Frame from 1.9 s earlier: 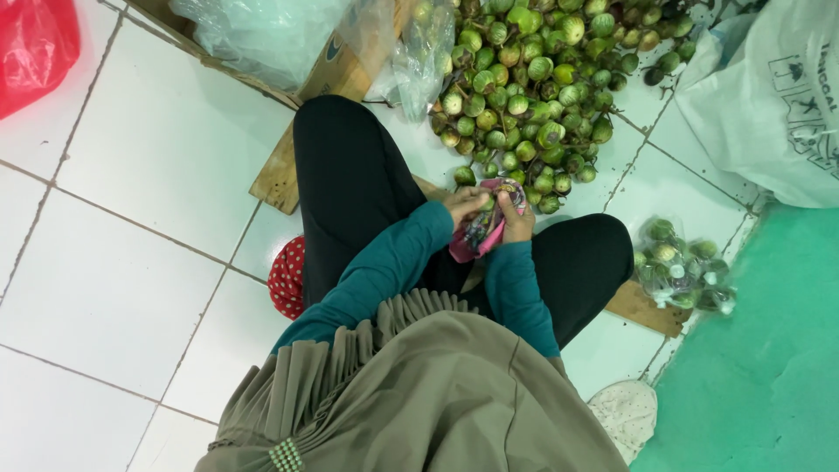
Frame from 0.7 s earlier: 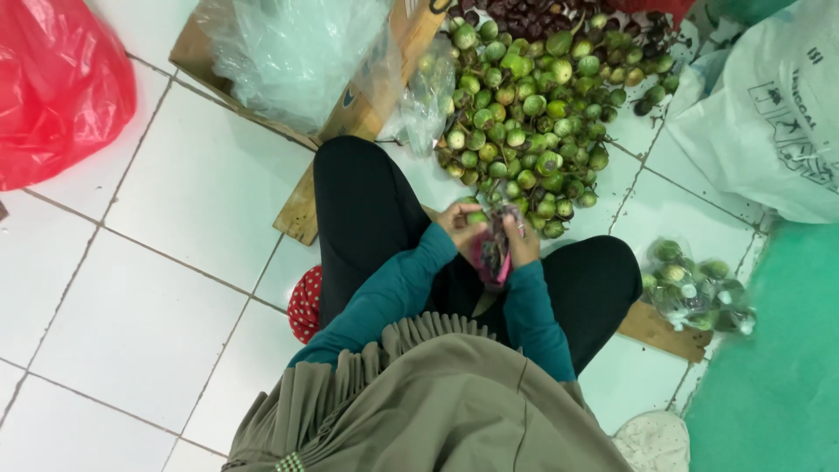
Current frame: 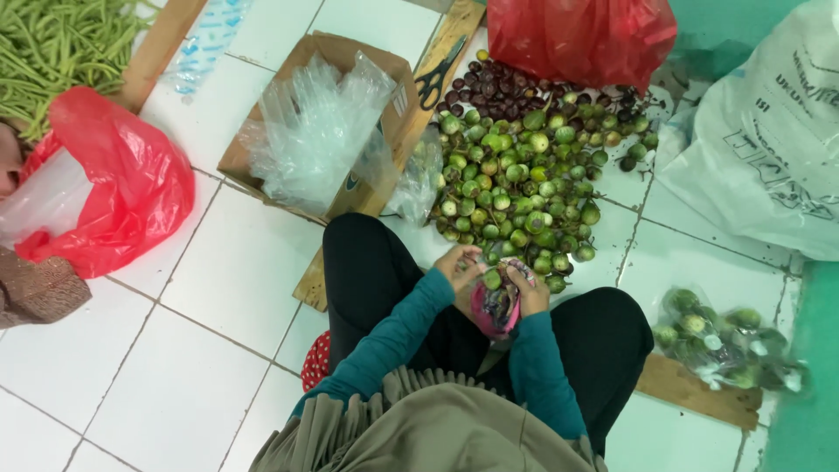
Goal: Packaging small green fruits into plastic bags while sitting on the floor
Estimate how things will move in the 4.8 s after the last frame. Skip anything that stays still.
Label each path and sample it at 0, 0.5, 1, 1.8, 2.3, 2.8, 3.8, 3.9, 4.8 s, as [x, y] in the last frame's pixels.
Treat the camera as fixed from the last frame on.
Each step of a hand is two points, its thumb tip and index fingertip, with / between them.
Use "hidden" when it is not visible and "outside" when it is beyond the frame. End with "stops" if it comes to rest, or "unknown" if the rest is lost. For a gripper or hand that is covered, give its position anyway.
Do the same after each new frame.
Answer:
pink patterned cloth: [497, 304] [499, 297] [512, 292] [501, 295] [498, 297] [553, 298] [527, 288] [524, 293] [517, 309]
small clear plastic bag: [417, 181] [418, 156] [491, 210] [437, 252] [436, 250] [504, 256] [485, 271] [488, 269] [451, 215]
small round green fruit: [492, 279] [489, 275] [508, 270] hidden hidden [543, 275] hidden hidden hidden
left hand: [483, 264]/[478, 248] [427, 159]/[414, 159] [460, 225]/[469, 227] [525, 231]/[508, 228] [530, 223]/[508, 206] [498, 255]/[491, 247] [476, 254]/[478, 254] [475, 255]/[476, 254] [432, 231]/[430, 232]
right hand: [507, 268]/[514, 266] [507, 262]/[514, 259] [526, 258]/[532, 257] [500, 269]/[511, 264] [492, 271]/[506, 266] [561, 271]/[569, 281] [524, 270]/[541, 267] [514, 273]/[530, 271] [526, 275]/[530, 278]

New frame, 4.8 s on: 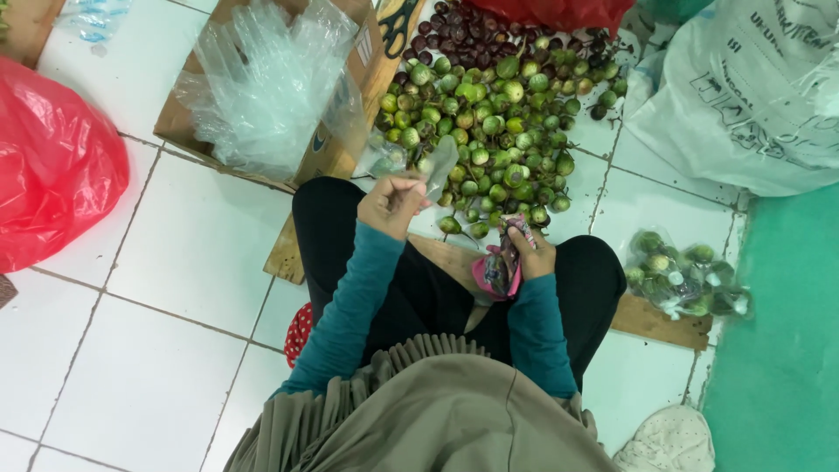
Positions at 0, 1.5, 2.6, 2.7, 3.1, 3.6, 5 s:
pink patterned cloth: [502, 264] [499, 252] [482, 265] [483, 260] [480, 264] [476, 260] [467, 253]
small clear plastic bag: [439, 168] [381, 167] stops
small round green fruit: hidden [413, 168] [469, 249] [461, 248] [470, 256] [462, 255] hidden
left hand: [421, 186]/[418, 187] [420, 182]/[414, 165] [475, 257]/[465, 235] [471, 255]/[460, 233] [476, 263]/[471, 243] [483, 268]/[473, 248] [455, 239]/[456, 245]
right hand: [510, 229]/[513, 232] [505, 223]/[504, 238] [487, 229]/[498, 226] [477, 238]/[492, 229] [479, 234]/[484, 235] [468, 240]/[479, 235] [453, 253]/[467, 236]

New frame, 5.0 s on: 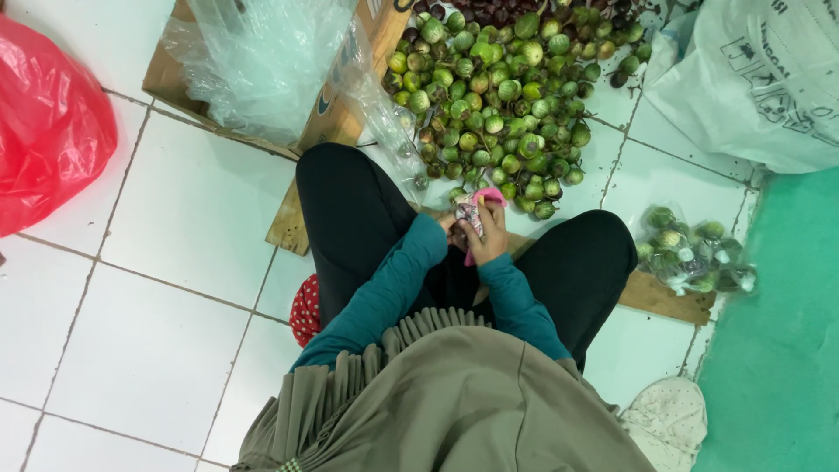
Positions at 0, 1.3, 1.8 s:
pink patterned cloth: [475, 219] [471, 212] [448, 175]
small round green fruit: hidden [460, 193] [432, 166]
left hand: [460, 205]/[459, 211] [455, 184]/[454, 171] [441, 173]/[434, 154]
right hand: [460, 219]/[474, 202] [482, 181]/[490, 187] [445, 146]/[461, 150]

